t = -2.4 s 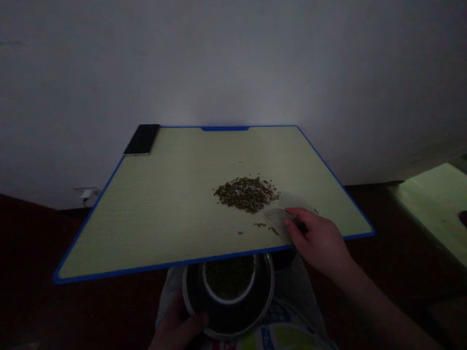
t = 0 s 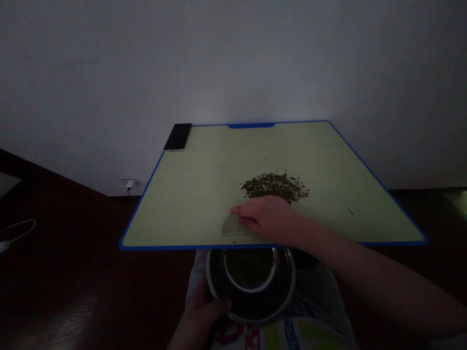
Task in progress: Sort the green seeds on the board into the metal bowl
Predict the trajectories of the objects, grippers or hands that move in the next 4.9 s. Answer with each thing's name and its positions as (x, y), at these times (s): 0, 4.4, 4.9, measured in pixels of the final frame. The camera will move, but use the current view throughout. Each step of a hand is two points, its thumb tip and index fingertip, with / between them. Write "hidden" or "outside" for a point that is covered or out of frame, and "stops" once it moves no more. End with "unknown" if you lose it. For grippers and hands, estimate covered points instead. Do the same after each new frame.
clear plastic protractor: (234, 226) (266, 239) (283, 223)
right hand: (240, 219)/(231, 216) (278, 260)/(262, 247) (302, 234)/(283, 227)

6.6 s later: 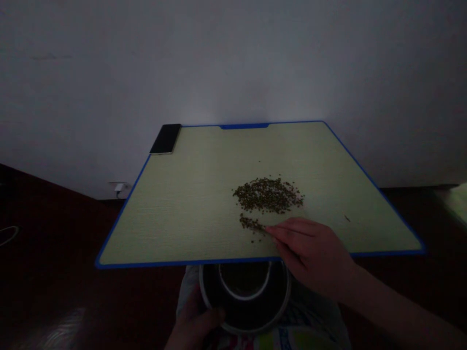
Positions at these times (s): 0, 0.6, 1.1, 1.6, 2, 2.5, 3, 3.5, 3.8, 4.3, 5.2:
clear plastic protractor: (264, 230) (294, 232) (284, 236) (282, 232) (279, 232) (272, 241) (270, 241) (265, 236) (260, 240) (245, 268) (268, 237)
right hand: (277, 237)/(260, 234) (313, 237)/(298, 234) (304, 238)/(288, 235) (300, 236)/(281, 233) (296, 235)/(278, 231) (292, 242)/(274, 239) (285, 242)/(269, 239) (276, 229)/(263, 226) (270, 231)/(257, 227) (256, 271)/(241, 269) (287, 248)/(270, 239)

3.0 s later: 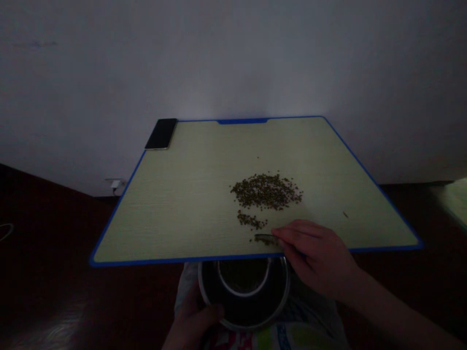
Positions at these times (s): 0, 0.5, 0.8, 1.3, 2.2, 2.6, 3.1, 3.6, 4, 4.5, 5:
clear plastic protractor: (268, 237) (263, 232) (258, 237) (243, 265) (267, 234) (281, 231) (262, 234) (251, 240) (260, 224) (256, 223) (255, 221)
right hand: (283, 238)/(268, 236) (274, 225)/(261, 223) (269, 227)/(255, 224) (254, 268)/(239, 266) (285, 244)/(269, 236) (297, 241)/(279, 235) (277, 238)/(262, 234) (266, 247)/(251, 242) (269, 230)/(256, 226) (268, 228)/(256, 223) (264, 225)/(253, 219)

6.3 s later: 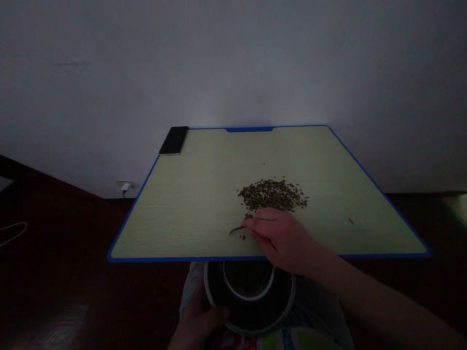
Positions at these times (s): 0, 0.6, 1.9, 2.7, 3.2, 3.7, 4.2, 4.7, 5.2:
clear plastic protractor: (241, 229) (249, 257) (302, 227) (288, 230) (303, 220) (294, 225) (296, 222) (290, 221) (287, 215)
left hand: (230, 306)/(227, 270) (230, 305)/(227, 268) (230, 301)/(228, 269) (227, 297)/(225, 266) (226, 297)/(225, 267) unknown
right hand: (252, 229)/(238, 229) (267, 259)/(248, 260) (319, 232)/(304, 229) (305, 238)/(288, 231) (316, 227)/(300, 219) (312, 229)/(295, 225) (312, 225)/(295, 221) (306, 225)/(290, 221) (299, 216)/(284, 214)

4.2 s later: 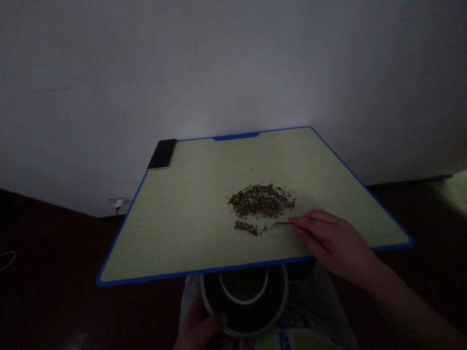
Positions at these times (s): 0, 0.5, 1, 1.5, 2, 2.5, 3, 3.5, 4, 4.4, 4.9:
clear plastic protractor: (285, 225) (279, 224) (276, 218) (276, 226) (274, 233) (274, 231) (269, 227) (263, 224) (266, 231) (268, 237) (266, 239)
right hand: (300, 227)/(284, 224) (294, 227)/(280, 224) (287, 219)/(273, 217) (288, 226)/(275, 224) (288, 231)/(276, 231) (286, 230)/(274, 228) (280, 227)/(268, 226) (273, 223)/(261, 223) (278, 228)/(264, 230) (282, 233)/(268, 234) (279, 235)/(264, 237)

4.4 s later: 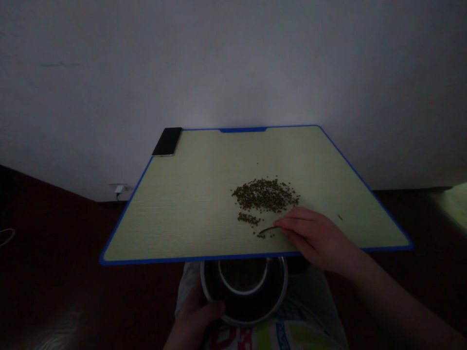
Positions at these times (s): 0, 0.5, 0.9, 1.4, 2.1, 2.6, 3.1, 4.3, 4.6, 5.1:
clear plastic protractor: (270, 230) (268, 232) (269, 236) (263, 239) (256, 243) (275, 239) (269, 235) (259, 247) (263, 256) (264, 229)
right hand: (284, 227)/(271, 228) (281, 229)/(266, 230) (281, 233)/(268, 233) (273, 233)/(260, 231) (266, 240)/(254, 234) (286, 240)/(274, 237) (282, 238)/(269, 235) (271, 244)/(254, 245) (279, 252)/(264, 253) (276, 237)/(264, 232)

